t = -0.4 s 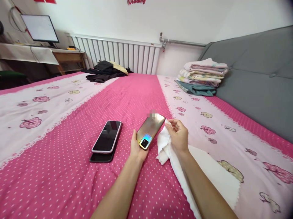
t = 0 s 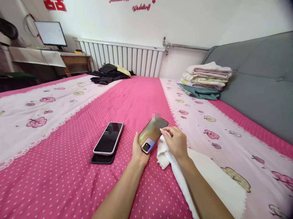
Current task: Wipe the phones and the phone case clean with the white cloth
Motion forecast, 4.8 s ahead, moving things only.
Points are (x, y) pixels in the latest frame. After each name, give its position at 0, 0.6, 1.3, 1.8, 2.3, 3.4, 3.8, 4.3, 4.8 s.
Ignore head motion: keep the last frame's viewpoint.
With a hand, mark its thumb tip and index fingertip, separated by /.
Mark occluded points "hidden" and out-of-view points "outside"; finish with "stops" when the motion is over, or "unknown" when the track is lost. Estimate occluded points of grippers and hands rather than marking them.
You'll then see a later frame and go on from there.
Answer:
phone in translucent brown case: (152, 134) (155, 136) (152, 136) (152, 136) (154, 135) (155, 137) (158, 140) stops
white cloth: (204, 178) (205, 178) (200, 183) (190, 172) hidden (211, 181) (211, 180) (208, 177) (208, 178)
left hand: (140, 132)/(148, 130) (143, 132)/(150, 132) (139, 133)/(148, 131) (139, 133)/(147, 131) (140, 133)/(147, 131) (143, 132)/(151, 132) (147, 134)/(154, 135) (146, 134)/(152, 137) (143, 133)/(153, 136)
right hand: (163, 131)/(162, 131) (165, 131)/(163, 132) (158, 148)/(166, 140) (176, 134)/(179, 131) unknown

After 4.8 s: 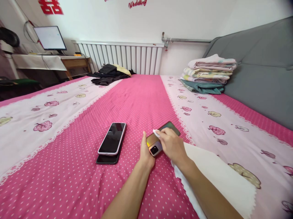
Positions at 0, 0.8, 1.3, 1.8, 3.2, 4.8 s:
phone in translucent brown case: (162, 137) (160, 140) (162, 137) (162, 137) (156, 134) (155, 133)
left hand: (146, 132)/(156, 135) (144, 132)/(158, 133) (141, 134)/(148, 144) (141, 133)/(150, 139) (144, 133)/(150, 132) (143, 134)/(149, 132)
right hand: (160, 136)/(155, 131) (175, 129)/(171, 124) (149, 147)/(144, 143) (154, 147)/(147, 145) (166, 132)/(161, 128) (155, 151)/(149, 154)

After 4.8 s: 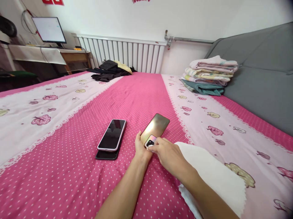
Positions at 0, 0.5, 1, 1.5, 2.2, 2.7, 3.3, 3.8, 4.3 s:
phone in translucent brown case: (155, 131) (156, 132) (156, 133) (157, 133) (159, 136) (162, 135) (156, 132) stops
left hand: (143, 131)/(148, 130) (144, 131)/(150, 130) (144, 131)/(151, 130) (145, 131)/(151, 130) (148, 131)/(155, 131) (149, 131)/(154, 132) (145, 131)/(150, 130) (143, 131)/(149, 128) (144, 132)/(148, 131)
right hand: (155, 148)/(148, 151) (169, 133)/(162, 129) (165, 135)/(158, 131) (162, 136)/(155, 132) (166, 131)/(160, 128) (158, 134)/(152, 132) (169, 129)/(164, 125) (164, 130)/(159, 126) (169, 125)/(164, 119)

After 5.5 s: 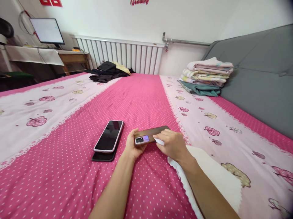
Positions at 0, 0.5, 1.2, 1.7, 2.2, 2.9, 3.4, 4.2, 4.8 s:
phone in translucent brown case: (152, 136) (151, 128) (157, 128) (157, 129) (159, 130) (162, 131) (168, 135) (162, 135) (162, 134)
white cloth: (211, 175) (209, 175) (204, 175) (192, 177) (193, 177) (192, 177) (192, 168) (189, 170) (189, 170)
left hand: (140, 130)/(141, 132) (154, 132)/(156, 131) (167, 141)/(154, 127) (166, 143)/(155, 128) (167, 145)/(157, 127) (167, 148)/(160, 130) (170, 157)/(167, 132) (159, 155)/(170, 137) (159, 155)/(169, 139)
right hand: (158, 138)/(155, 139) (156, 136)/(155, 135) (159, 129)/(161, 131) (169, 123)/(170, 122) (166, 125)/(164, 124) (167, 125)/(166, 122) (183, 118)/(181, 116) (178, 119)/(177, 115) (174, 122)/(171, 120)

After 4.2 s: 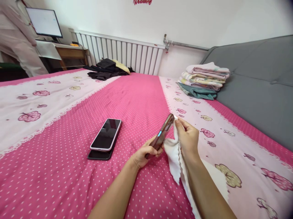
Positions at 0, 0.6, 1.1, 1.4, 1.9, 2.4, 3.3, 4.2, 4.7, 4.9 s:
phone in translucent brown case: (161, 135) (160, 134) (153, 129) (155, 129) (153, 128) (150, 126) (152, 128) (140, 128) stops
white cloth: (185, 170) (185, 170) (187, 176) (187, 178) (187, 179) (187, 180) (187, 181) (196, 178) (188, 182) (186, 181)
left hand: (157, 155)/(168, 138) (157, 154)/(167, 139) (156, 144)/(155, 129) (160, 144)/(154, 126) (153, 133)/(153, 126) (151, 131)/(152, 128) (149, 129)/(153, 129) (137, 124)/(146, 129) (133, 125)/(145, 126) (136, 128)/(146, 127)
right hand: (176, 120)/(176, 116) (172, 122)/(170, 121) (167, 127)/(165, 123) (160, 132)/(155, 129) (157, 137)/(151, 137) (154, 147)/(148, 147) (154, 140)/(149, 139) (149, 144)/(144, 144) (155, 142)/(149, 143) (157, 139)/(153, 138)

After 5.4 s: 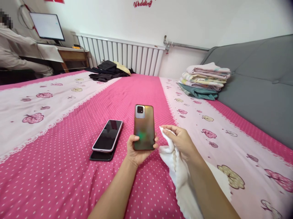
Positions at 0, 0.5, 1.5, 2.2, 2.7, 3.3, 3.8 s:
phone in translucent brown case: (144, 128) (148, 129) (158, 138) (155, 136) (151, 133) (154, 136) (153, 135)
white cloth: (185, 178) (186, 182) (188, 165) (188, 172) (188, 169) (188, 172) (186, 172)
left hand: (140, 136)/(152, 127) (143, 140)/(155, 131) (150, 149)/(169, 146) (145, 142)/(166, 141) (144, 139)/(163, 136) (148, 144)/(168, 143) (146, 141)/(165, 140)
right hand: (162, 129)/(161, 128) (159, 132)/(159, 132) (182, 120)/(181, 115) (174, 127)/(167, 120) (178, 126)/(172, 117) (176, 123)/(174, 122) (168, 126)/(167, 121)

